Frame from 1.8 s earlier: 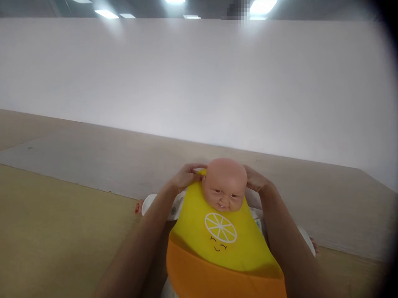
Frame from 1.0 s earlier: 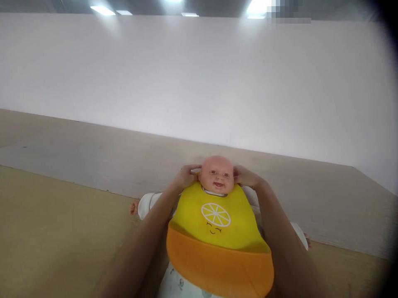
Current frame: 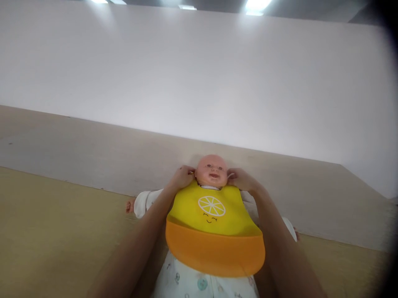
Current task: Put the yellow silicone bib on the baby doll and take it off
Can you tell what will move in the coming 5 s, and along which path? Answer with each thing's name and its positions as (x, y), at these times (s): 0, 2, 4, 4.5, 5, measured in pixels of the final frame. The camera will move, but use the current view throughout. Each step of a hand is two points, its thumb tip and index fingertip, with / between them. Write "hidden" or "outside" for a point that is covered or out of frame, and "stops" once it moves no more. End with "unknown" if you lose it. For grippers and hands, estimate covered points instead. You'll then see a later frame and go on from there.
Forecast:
baby doll in white pajamas: (212, 173) (212, 175) (219, 183) stops
right hand: (226, 182)/(223, 181) (300, 240)/(298, 250) (221, 294)/(214, 269) unknown

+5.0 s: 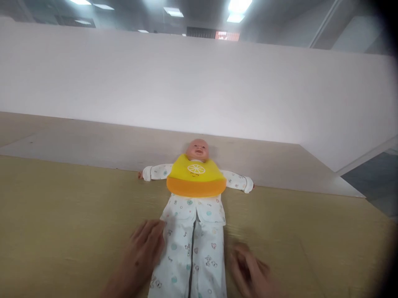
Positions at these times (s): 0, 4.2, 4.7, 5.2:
yellow silicone bib with orange pocket: (196, 176) (196, 176) (195, 177) (193, 189)
left hand: (159, 238)/(165, 230) (180, 144)/(181, 150) (186, 142)/(191, 150) (186, 146)/(191, 151)

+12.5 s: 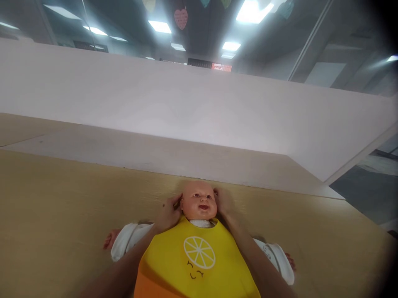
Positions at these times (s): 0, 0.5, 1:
yellow silicone bib with orange pocket: (196, 273) (194, 273) (190, 266)
left hand: (183, 206)/(190, 197) (179, 202)/(182, 195) (180, 188)/(182, 189)

